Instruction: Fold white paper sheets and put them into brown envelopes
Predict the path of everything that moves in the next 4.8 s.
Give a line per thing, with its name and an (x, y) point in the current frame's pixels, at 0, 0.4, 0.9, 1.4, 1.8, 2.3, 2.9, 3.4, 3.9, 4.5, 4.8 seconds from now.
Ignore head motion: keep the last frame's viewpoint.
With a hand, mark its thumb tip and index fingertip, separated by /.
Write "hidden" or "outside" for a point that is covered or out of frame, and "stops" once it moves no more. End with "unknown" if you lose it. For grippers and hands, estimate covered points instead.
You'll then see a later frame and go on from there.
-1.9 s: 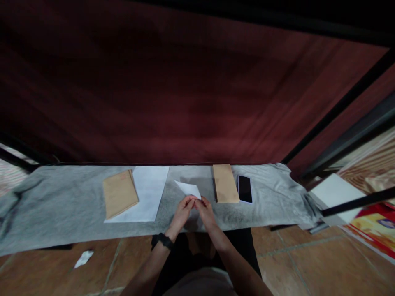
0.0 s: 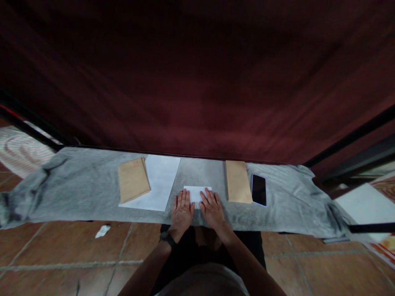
left hand: (193, 204)/(189, 192) (194, 200)/(190, 188) (196, 201)/(189, 188) (213, 205)/(215, 195) (214, 200)/(215, 191) (204, 215)/(205, 200) (192, 223)/(191, 209) (192, 225)/(190, 210) (204, 216)/(204, 202) (209, 202)/(211, 192) (196, 214)/(198, 201)
right hand: (202, 204)/(201, 194) (203, 203)/(203, 192) (206, 206)/(205, 194) (207, 216)/(207, 205) (206, 215)/(205, 207) (206, 216)/(204, 205) (186, 209)/(183, 201) (185, 200)/(186, 191) (203, 219)/(201, 207) stops

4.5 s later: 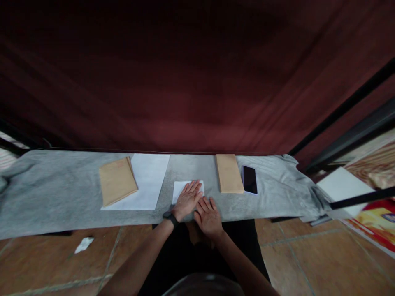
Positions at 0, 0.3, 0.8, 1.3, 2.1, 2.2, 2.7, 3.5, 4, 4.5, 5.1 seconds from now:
left hand: (201, 196)/(203, 186) (188, 209)/(190, 196) (178, 205)/(188, 198) (175, 208)/(184, 199) (171, 211)/(181, 200) (171, 211)/(180, 200) (195, 199)/(194, 187) (180, 204)/(182, 195) (175, 201)/(181, 196) (182, 187)/(181, 188) (179, 193)/(179, 184)
right hand: (194, 214)/(194, 203) (194, 214)/(193, 202) (197, 205)/(195, 196) (200, 202)/(195, 196) (193, 205)/(190, 195) (196, 200)/(193, 191) (198, 199)/(196, 188) (197, 198)/(197, 187) (195, 203)/(195, 191) (205, 181)/(204, 182) (198, 198)/(199, 187)

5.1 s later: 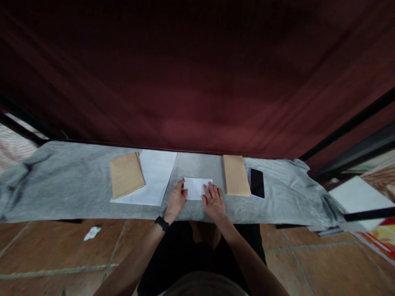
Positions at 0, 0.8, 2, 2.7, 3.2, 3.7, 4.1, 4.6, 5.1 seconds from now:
folded white paper sheet: (197, 189) (198, 188) (197, 191) (198, 192) (196, 191) (193, 193) stops
left hand: (185, 191)/(185, 182) (196, 197)/(192, 184) (192, 202)/(192, 191) (198, 198)/(197, 188) (200, 203)/(200, 189) (202, 206)/(202, 192) (197, 223)/(199, 205) (196, 223)/(197, 210) (196, 224)/(198, 208)
right hand: (204, 198)/(205, 186) (205, 197)/(205, 186) (205, 207)/(198, 203) (208, 200)/(206, 190) (206, 199)/(205, 189) (203, 199)/(203, 187) (204, 197)/(202, 187) (186, 199)/(183, 192) (189, 196)/(187, 187)

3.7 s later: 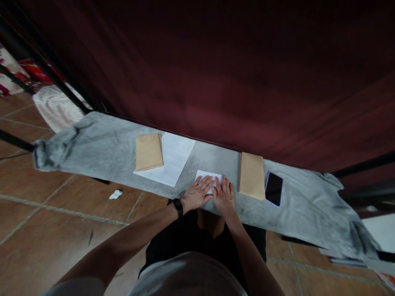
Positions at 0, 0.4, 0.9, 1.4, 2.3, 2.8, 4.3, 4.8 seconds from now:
folded white paper sheet: (208, 183) (204, 184) (206, 184) (207, 183) (212, 183) (214, 184) (228, 181) (228, 181)
brown envelope: (149, 152) (149, 152) (149, 152) (149, 152) (149, 152) (149, 152) (160, 155) (199, 174)
left hand: (212, 197)/(214, 183) (205, 210)/(210, 195) (204, 211)/(206, 198) (204, 212)/(208, 198) (221, 189)/(222, 178) (198, 186)/(198, 173) (169, 166)/(163, 165) (201, 187)/(197, 185)
right hand: (214, 190)/(216, 179) (216, 188)/(216, 179) (199, 186)/(196, 179) (202, 184)/(201, 175) (216, 204)/(218, 192) (215, 204)/(219, 190) (217, 201)/(218, 189) (217, 188)/(213, 187)

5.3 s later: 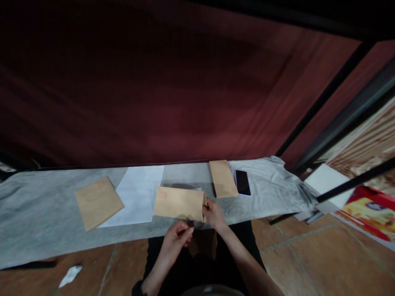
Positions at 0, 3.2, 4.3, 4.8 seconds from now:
folded white paper sheet: (197, 189) (197, 189) (206, 186) (199, 197)
brown envelope: (180, 203) (178, 224) (159, 212) (161, 213)
left hand: (192, 225)/(190, 224) (171, 234)/(179, 213) (158, 228)/(154, 203) (161, 227)/(158, 201)

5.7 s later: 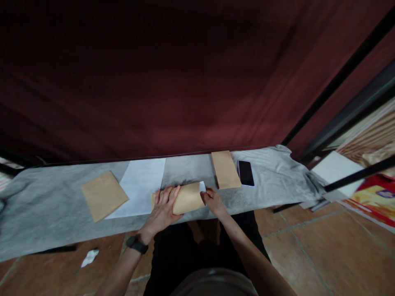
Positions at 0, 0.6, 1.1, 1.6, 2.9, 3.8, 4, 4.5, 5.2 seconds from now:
brown envelope: (180, 199) (184, 198) (184, 196) (185, 196) (190, 181) (186, 181) stops
left hand: (179, 212)/(179, 188) (185, 211)/(185, 186) (186, 209)/(185, 185) (186, 209)/(187, 184) (197, 199)/(195, 196) (185, 184)/(185, 175) (194, 172)/(194, 163) (196, 181)/(198, 172) (194, 212)/(197, 197)
right hand: (203, 193)/(200, 198) (204, 195)/(203, 201) (206, 193)/(204, 195) (210, 193)/(209, 192) (206, 194)/(207, 191) (201, 200)/(195, 194) stops

